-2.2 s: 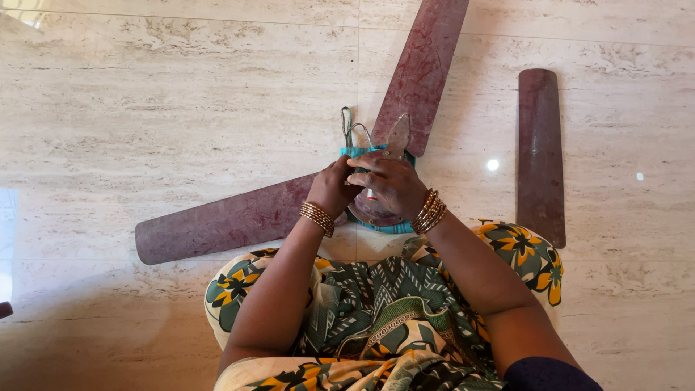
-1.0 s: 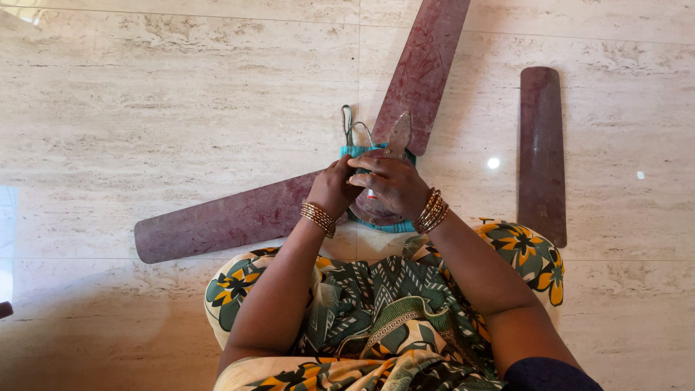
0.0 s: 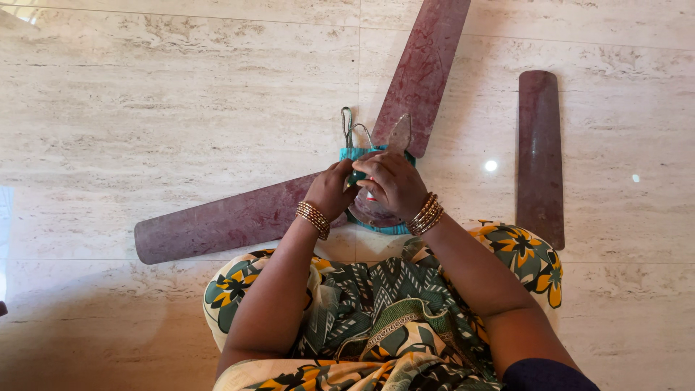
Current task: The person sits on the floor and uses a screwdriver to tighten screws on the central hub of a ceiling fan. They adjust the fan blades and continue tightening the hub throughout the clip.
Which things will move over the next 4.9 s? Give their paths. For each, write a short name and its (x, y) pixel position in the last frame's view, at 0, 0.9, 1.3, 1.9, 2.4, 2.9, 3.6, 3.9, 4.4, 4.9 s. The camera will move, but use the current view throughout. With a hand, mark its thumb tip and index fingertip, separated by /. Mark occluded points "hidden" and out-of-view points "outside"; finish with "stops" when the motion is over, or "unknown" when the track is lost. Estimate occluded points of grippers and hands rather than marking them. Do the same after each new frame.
left hand: (357, 185)/(355, 167) (360, 190)/(358, 172) (358, 193)/(361, 167) (359, 194)/(359, 172) (359, 189)/(355, 172) (359, 188)/(355, 182) (358, 189)/(354, 172) stops
right hand: (360, 182)/(356, 163) (353, 187)/(361, 164) (354, 191)/(360, 165) (353, 193)/(361, 164) (359, 184)/(349, 160) (363, 185)/(349, 165) (356, 183)/(350, 166) (352, 183)/(360, 162) (358, 189)/(343, 170) (348, 180)/(344, 161)

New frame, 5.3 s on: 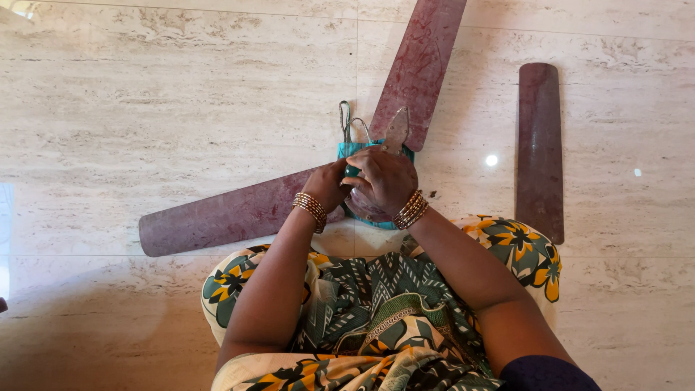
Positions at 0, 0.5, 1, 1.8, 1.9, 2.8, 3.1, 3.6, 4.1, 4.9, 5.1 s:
green-handled screwdriver: (351, 172) (349, 175) (349, 175) (346, 172) (346, 173) (472, 125) (589, 190) (574, 293) (563, 361) (567, 350) (568, 357)
left hand: (350, 184)/(349, 164) (351, 189)/(352, 172) (355, 186)/(346, 175) (350, 187)/(345, 165) (350, 188)/(345, 163) (355, 190)/(344, 166) (350, 183)/(340, 164) (357, 194)/(352, 184) (380, 233)/(373, 222) (403, 251)/(394, 256) (395, 257)/(399, 256)
right hand: (342, 179)/(352, 159) (337, 185)/(354, 162) (354, 182)/(340, 156) (344, 183)/(345, 162) (343, 183)/(347, 163) (477, 125)/(493, 114) (570, 183)/(593, 182) (530, 281)/(535, 271) (502, 285)/(503, 274) stops

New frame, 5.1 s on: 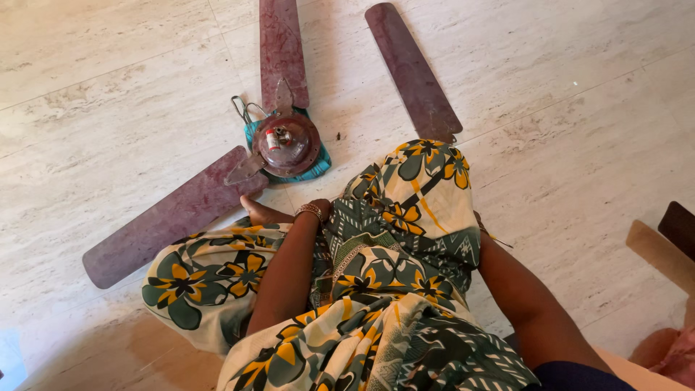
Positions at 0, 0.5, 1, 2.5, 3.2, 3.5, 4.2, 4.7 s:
green-handled screwdriver: (494, 239) (465, 177) (432, 107) (347, 138) (314, 156) (311, 156) (428, 108) (409, 116)
maroon fan blade: (413, 73) (413, 73) (413, 73) (413, 73) (413, 73) (413, 73) (413, 73) (401, 82)
left hand: (328, 215)/(333, 215) (322, 216)/(323, 214) (298, 181)/(285, 179) (287, 171)/(292, 178) (337, 199)/(337, 198) (339, 198)/(337, 197) (335, 192)/(331, 191) (327, 193)/(325, 191)
right hand: (426, 205)/(421, 198) (447, 196)/(442, 187) (414, 109)/(426, 98) (324, 144)/(322, 138) (279, 172)/(275, 162) (272, 164)/(272, 161) (416, 112)/(426, 104) (421, 145)/(438, 128)

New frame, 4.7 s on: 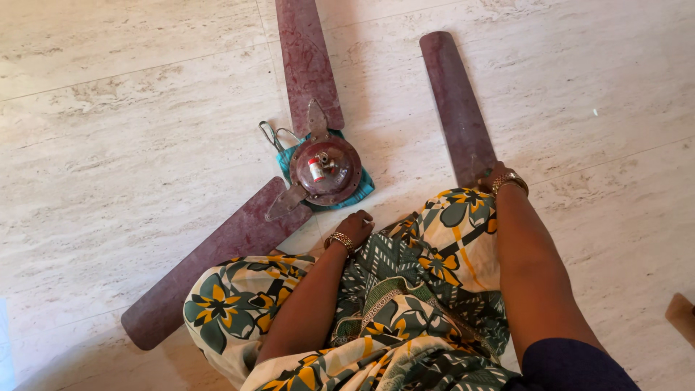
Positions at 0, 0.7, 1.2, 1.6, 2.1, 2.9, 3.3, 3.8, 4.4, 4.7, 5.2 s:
green-handled screwdriver: (472, 157) (442, 164) (438, 163) (439, 177) (434, 181) (451, 173) (461, 168) (422, 146) (414, 138) (416, 139) (426, 143)
maroon fan blade: (458, 111) (392, 112) (399, 119) (406, 141) (406, 143) (409, 142) (425, 151) (413, 172) (427, 166) (436, 170) (444, 173)
left hand: (372, 225)/(368, 220) (369, 226)/(362, 214) (366, 221)/(356, 199) (370, 212)/(355, 186) (370, 219)/(354, 211) (372, 211)/(368, 207) (360, 193)/(362, 189) (318, 175)/(322, 173) (346, 175)/(348, 176) (358, 190)/(346, 175) (369, 195)/(364, 181)
right hand: (475, 184)/(493, 167) (417, 171)/(399, 151) (404, 164)/(400, 149) (404, 186)/(389, 170) (392, 197)/(397, 165) (393, 193)/(404, 179) (415, 161)/(415, 137) (404, 150)/(415, 145) (397, 145)/(411, 142) (399, 142)/(413, 141) (407, 147)/(418, 147)

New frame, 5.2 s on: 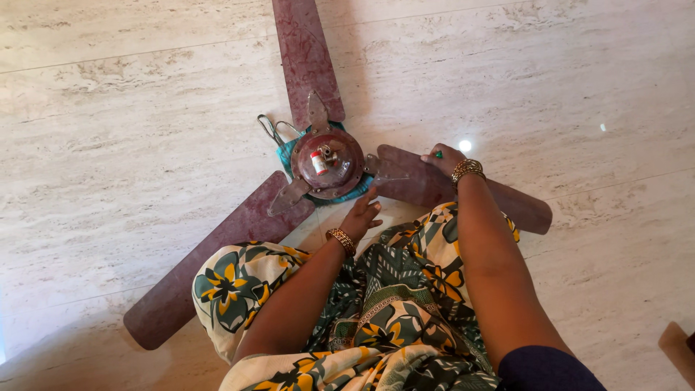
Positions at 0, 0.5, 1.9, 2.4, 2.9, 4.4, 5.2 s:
green-handled screwdriver: (440, 155) (434, 158) (444, 154) (422, 169) (405, 191) (387, 188) (407, 161)
maroon fan blade: (456, 189) (451, 189) (436, 194) (440, 202) (461, 182) stops
left hand: (378, 206)/(373, 190) (379, 203)/(371, 192) outside unknown
right hand: (420, 159)/(431, 159) (416, 163)/(427, 161) (431, 145)/(438, 145) (405, 163)/(413, 160) (358, 189)/(356, 175) (378, 185)/(383, 179) (395, 161)/(396, 157)

